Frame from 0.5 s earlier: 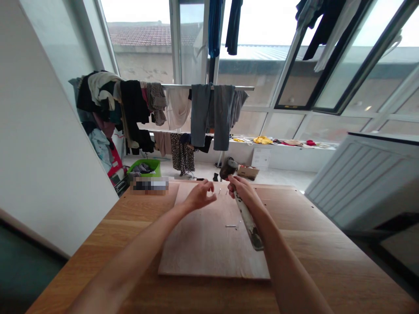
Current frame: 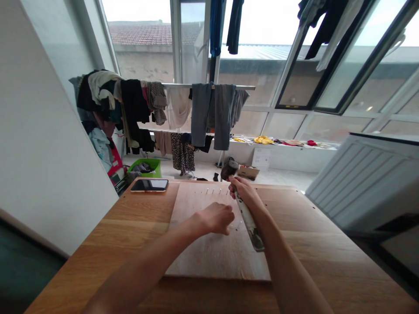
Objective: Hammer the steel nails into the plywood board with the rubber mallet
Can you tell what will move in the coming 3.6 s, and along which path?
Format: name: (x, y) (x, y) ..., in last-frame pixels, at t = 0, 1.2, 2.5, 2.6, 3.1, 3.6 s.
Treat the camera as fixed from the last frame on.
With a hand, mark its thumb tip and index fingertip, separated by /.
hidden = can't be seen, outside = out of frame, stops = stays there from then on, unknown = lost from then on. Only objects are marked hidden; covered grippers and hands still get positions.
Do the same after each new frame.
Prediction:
rubber mallet with worn pale handle: (242, 206) (233, 210) (216, 216) (215, 215) (240, 202) (247, 200)
left hand: (227, 229)/(225, 225) (199, 191)/(201, 191) (200, 193)/(203, 192) (200, 193)/(203, 193) (209, 190)/(208, 189) unknown
right hand: (227, 175)/(230, 182) (216, 182)/(220, 187) (203, 190)/(206, 194) (203, 190)/(206, 194) (228, 174)/(227, 176) (235, 172)/(234, 174)

